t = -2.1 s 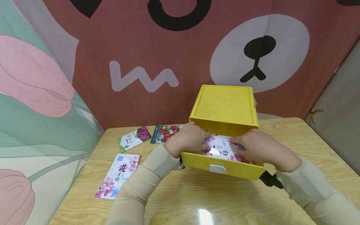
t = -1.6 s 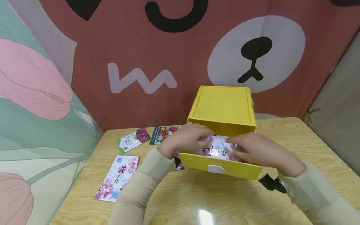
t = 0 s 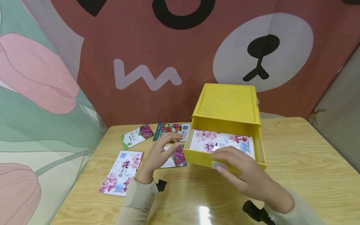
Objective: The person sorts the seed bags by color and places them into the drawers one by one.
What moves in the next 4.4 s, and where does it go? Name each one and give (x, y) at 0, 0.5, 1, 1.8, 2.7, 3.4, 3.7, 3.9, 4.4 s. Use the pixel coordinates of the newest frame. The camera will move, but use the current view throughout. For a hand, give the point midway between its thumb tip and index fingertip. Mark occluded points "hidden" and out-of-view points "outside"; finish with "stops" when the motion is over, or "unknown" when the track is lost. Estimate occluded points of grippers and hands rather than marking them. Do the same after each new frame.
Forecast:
left hand: (183, 142) (169, 152) (153, 160) (136, 175) (118, 183) (116, 184) (114, 184) (112, 185) (104, 184)
right hand: (215, 164) (201, 177) (191, 183) (185, 184) (179, 183) (178, 179) (177, 178) (177, 177) (170, 173)

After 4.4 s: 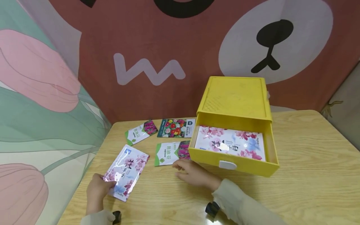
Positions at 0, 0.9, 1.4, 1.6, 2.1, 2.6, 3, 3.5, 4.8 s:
white seed bag with pink blossoms and blue logo: (126, 172) (128, 168) (139, 169) (141, 168) (142, 170) (141, 170) (142, 168) (145, 169) (174, 152)
left hand: (109, 182) (108, 169) (116, 167) (118, 166) (118, 166) (115, 163) (114, 161) (116, 157) (141, 138)
right hand: (175, 171) (166, 166) (166, 161) (166, 159) (166, 157) (165, 156) (166, 155) (168, 154) (200, 142)

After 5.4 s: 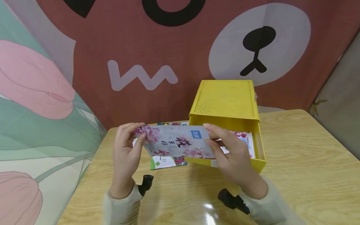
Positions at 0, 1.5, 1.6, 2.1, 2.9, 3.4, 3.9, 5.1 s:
white seed bag with pink blossoms and blue logo: (176, 142) (208, 131) (211, 131) (220, 132) (227, 137) (224, 140) (224, 141) (223, 138)
left hand: (146, 130) (175, 118) (178, 118) (187, 117) (198, 123) (198, 129) (200, 131) (206, 127)
right hand: (207, 135) (251, 121) (253, 121) (266, 125) (274, 132) (265, 134) (261, 138) (242, 131)

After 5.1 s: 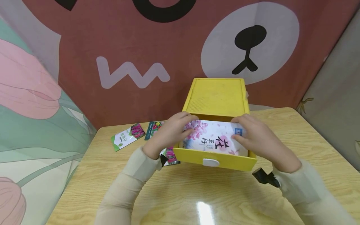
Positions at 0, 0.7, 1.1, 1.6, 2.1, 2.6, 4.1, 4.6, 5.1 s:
yellow top drawer with white handle: (215, 153) (215, 153) (215, 153) (215, 153) (215, 153) (215, 153) (214, 150) (214, 145) (214, 139)
left hand: (199, 126) (201, 131) (201, 134) (205, 130) (192, 125) (179, 133) (178, 153) (179, 147) (182, 141)
right hand: (234, 130) (228, 135) (229, 136) (229, 139) (231, 134) (249, 139) (252, 160) (251, 155) (251, 147)

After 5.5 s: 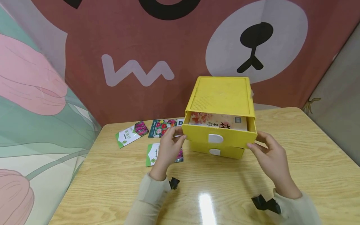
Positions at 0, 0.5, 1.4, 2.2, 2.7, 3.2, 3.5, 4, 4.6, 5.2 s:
yellow top drawer with white handle: (219, 132) (219, 128) (219, 125) (220, 123) stops
left hand: (187, 133) (188, 129) (190, 124) (189, 123) (190, 124) (190, 127) (185, 131) (178, 137) (167, 144) (156, 151)
right hand: (253, 138) (254, 135) (254, 134) (254, 132) (252, 134) (241, 137) (235, 138) (227, 140) (223, 140) (222, 140)

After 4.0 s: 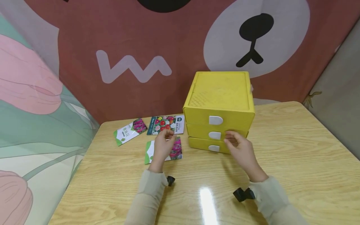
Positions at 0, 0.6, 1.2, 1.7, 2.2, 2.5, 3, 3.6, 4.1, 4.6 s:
green and white seed bag with magenta flowers: (164, 150) (164, 150) (164, 150) (164, 150) (159, 151) (159, 151) (162, 153) (154, 156) (148, 157) (135, 155)
yellow middle drawer with white handle: (217, 134) (217, 134) (217, 134) (217, 134) (214, 135) (214, 136) (215, 137) (214, 140) (213, 142) (210, 142)
left hand: (176, 135) (166, 142) (155, 149) (152, 153) (152, 153) (152, 152) (152, 155) (149, 156) (146, 155) (140, 153)
right hand: (227, 137) (222, 137) (221, 137) (221, 136) (221, 136) (221, 136) (221, 137) (221, 138) (221, 139) (221, 141)

